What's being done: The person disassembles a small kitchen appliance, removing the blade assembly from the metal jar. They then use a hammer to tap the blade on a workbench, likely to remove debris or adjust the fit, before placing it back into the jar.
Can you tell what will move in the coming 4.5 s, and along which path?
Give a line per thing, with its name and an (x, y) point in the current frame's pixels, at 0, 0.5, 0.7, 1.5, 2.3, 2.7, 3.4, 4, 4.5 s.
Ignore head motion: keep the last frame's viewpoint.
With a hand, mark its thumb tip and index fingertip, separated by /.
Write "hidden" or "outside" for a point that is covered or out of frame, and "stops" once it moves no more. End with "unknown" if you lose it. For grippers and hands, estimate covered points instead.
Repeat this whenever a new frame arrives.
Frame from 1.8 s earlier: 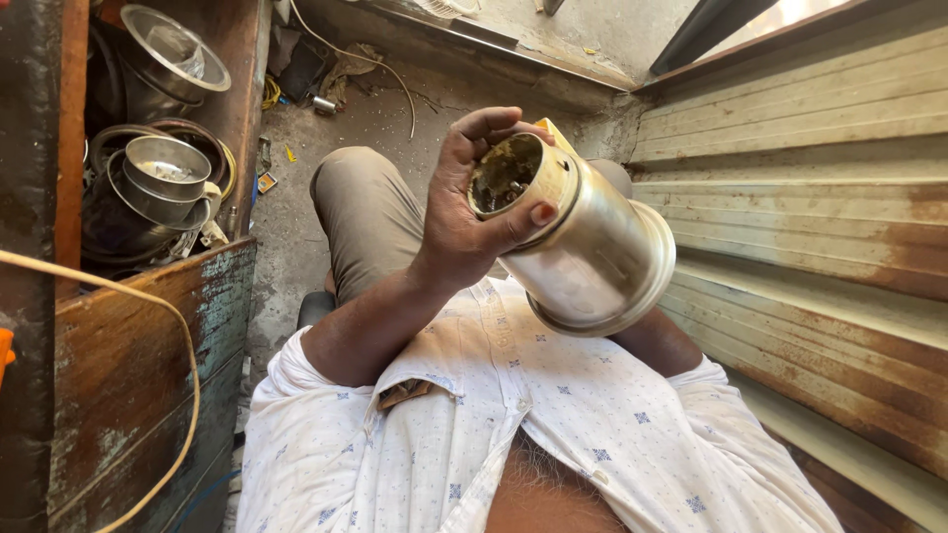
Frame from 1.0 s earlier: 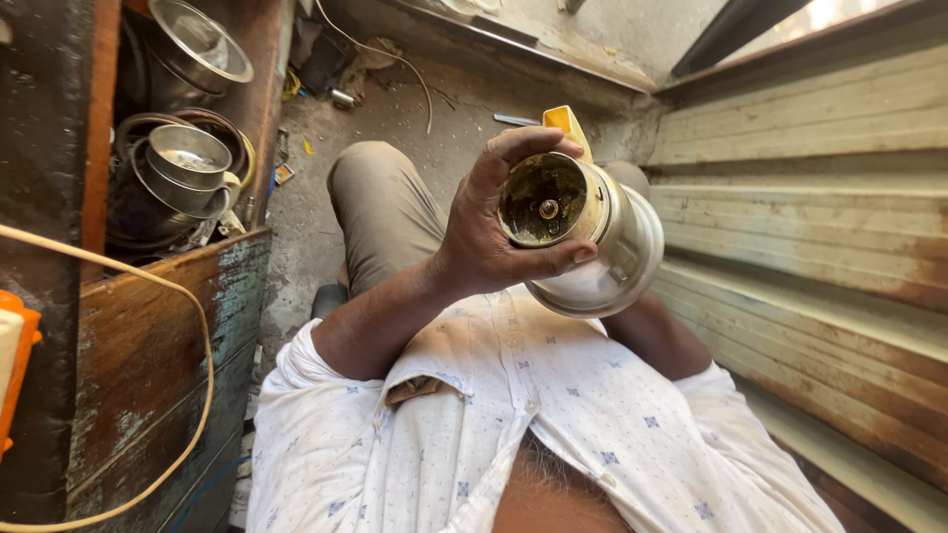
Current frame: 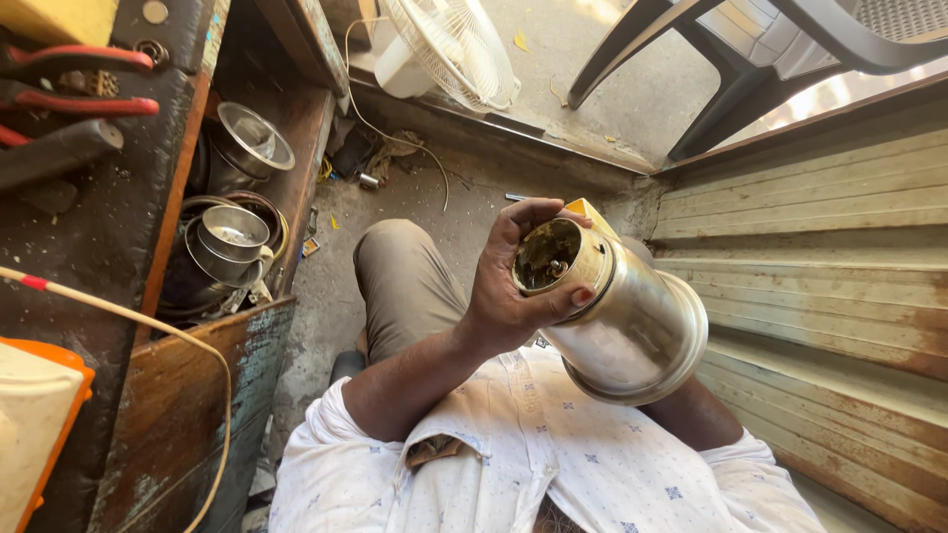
steel mixer jar with yellow handle: (615, 308) (611, 299) (616, 302) (619, 302) (603, 312) (601, 300) (599, 262) (610, 231) (593, 279)
left hand: (581, 296)/(558, 209) (576, 282)/(550, 202) (579, 280)/(552, 201) (585, 289)/(557, 208) (587, 300)/(567, 220) (578, 280)/(552, 213) (568, 204)/(547, 163) (542, 158)/(542, 132) (559, 245)/(543, 167)
right hand: (594, 277)/(559, 243) (587, 263)/(555, 226) (593, 270)/(561, 229) (567, 312)/(572, 246) (596, 266)/(555, 246) (593, 248)/(547, 228) unknown

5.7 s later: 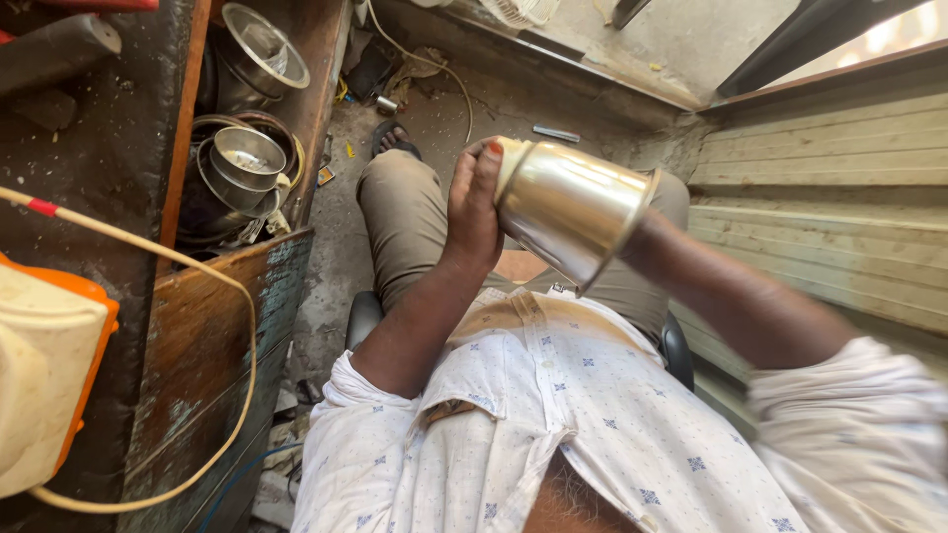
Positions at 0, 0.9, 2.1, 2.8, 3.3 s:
steel mixer jar with yellow handle: (570, 207) (585, 225) (641, 239) (620, 242) (626, 231)
left hand: (491, 151)/(503, 142) (503, 156)/(512, 141) (583, 208)/(556, 115) (602, 257)/(568, 147) (646, 290)/(602, 156)

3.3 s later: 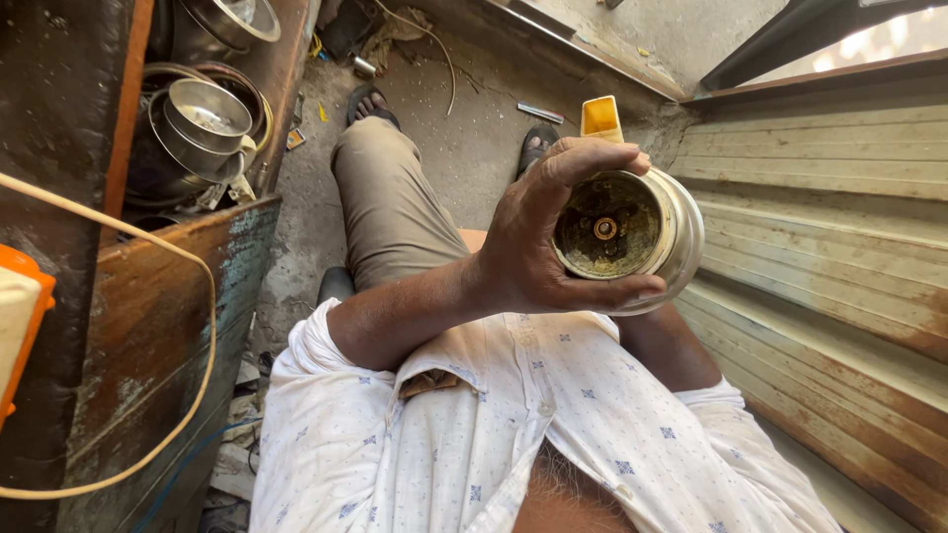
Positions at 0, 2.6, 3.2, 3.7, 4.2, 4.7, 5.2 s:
steel mixer jar with yellow handle: (630, 232) outside outside (6, 156) outside outside outside
left hand: (651, 296)/(624, 152) outside outside outside outside outside outside
right hand: (609, 190)/(585, 159) outside (43, 139)/(23, 112) (40, 155)/(19, 138) (5, 128)/outside outside outside

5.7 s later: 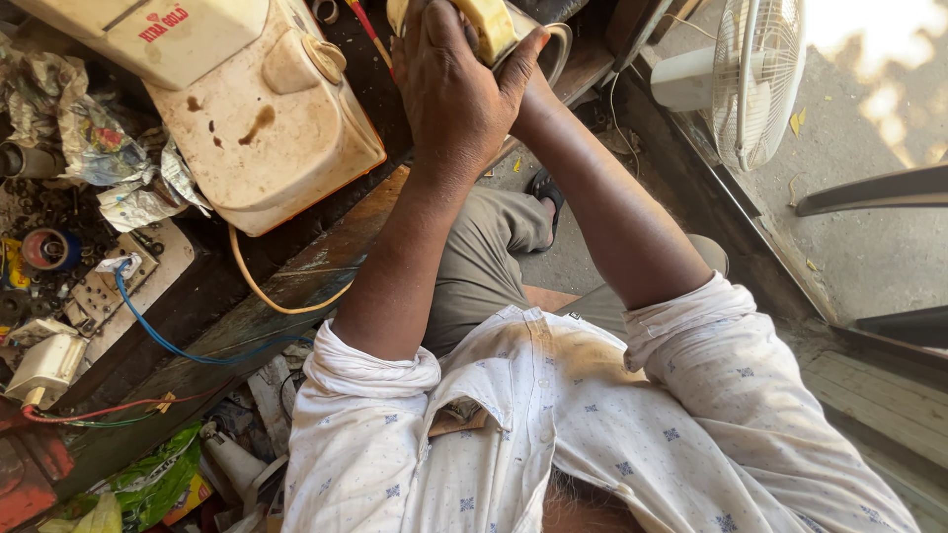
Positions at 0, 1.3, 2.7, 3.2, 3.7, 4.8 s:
steel mixer jar with yellow handle: (511, 33) (512, 28) (480, 112) stops
metal blade assembly with shaft: hidden hidden (635, 252) (633, 253) (616, 231) (477, 246)
right hand: (451, 62)/(448, 29) (493, 84)/(492, 52) (642, 268)/(658, 191) (628, 266)/(669, 206) (607, 249)/(658, 196) (564, 82)/outside

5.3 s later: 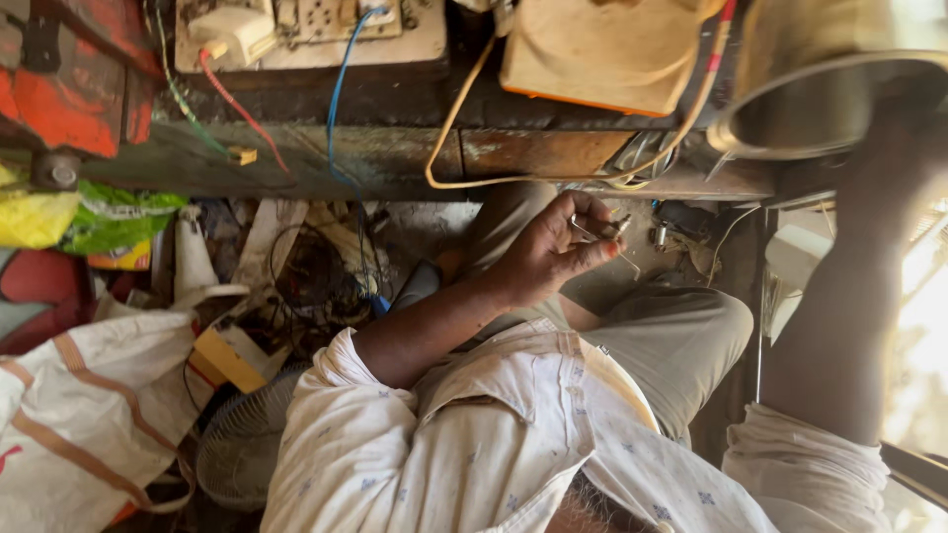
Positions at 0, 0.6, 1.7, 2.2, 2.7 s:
steel mixer jar with yellow handle: (829, 67) outside hidden hidden hidden
metal blade assembly with shaft: (612, 237) (532, 220) (620, 210) (715, 197) (786, 132)
left hand: (611, 252)/(605, 224) (527, 233)/(527, 207) (627, 232)/(626, 194) (709, 225)/(724, 170) (779, 138)/(776, 116)
right hand: (909, 100)/(898, 61) outside (818, 96)/(868, 78) (804, 130)/(854, 116) (838, 235)/(854, 198)

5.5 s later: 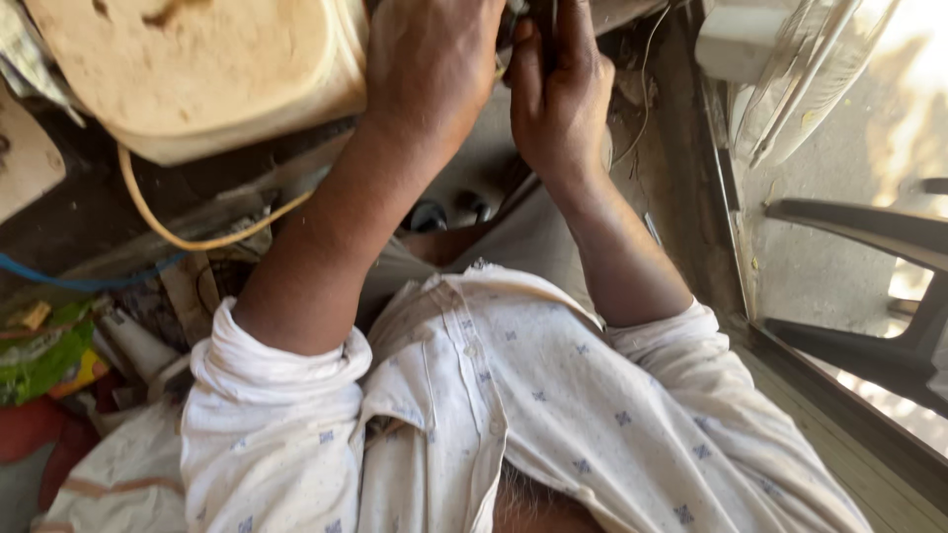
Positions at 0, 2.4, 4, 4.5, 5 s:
flat metal file: (544, 22) (545, 28) (555, 19) (546, 24) (560, 0)
left hand: (482, 10)/outside (481, 5)/outside (499, 9)/outside (506, 11)/outside unknown
right hand: (532, 39)/outside (543, 49)/outside (546, 48)/outside (545, 46)/outside (551, 69)/(573, 5)

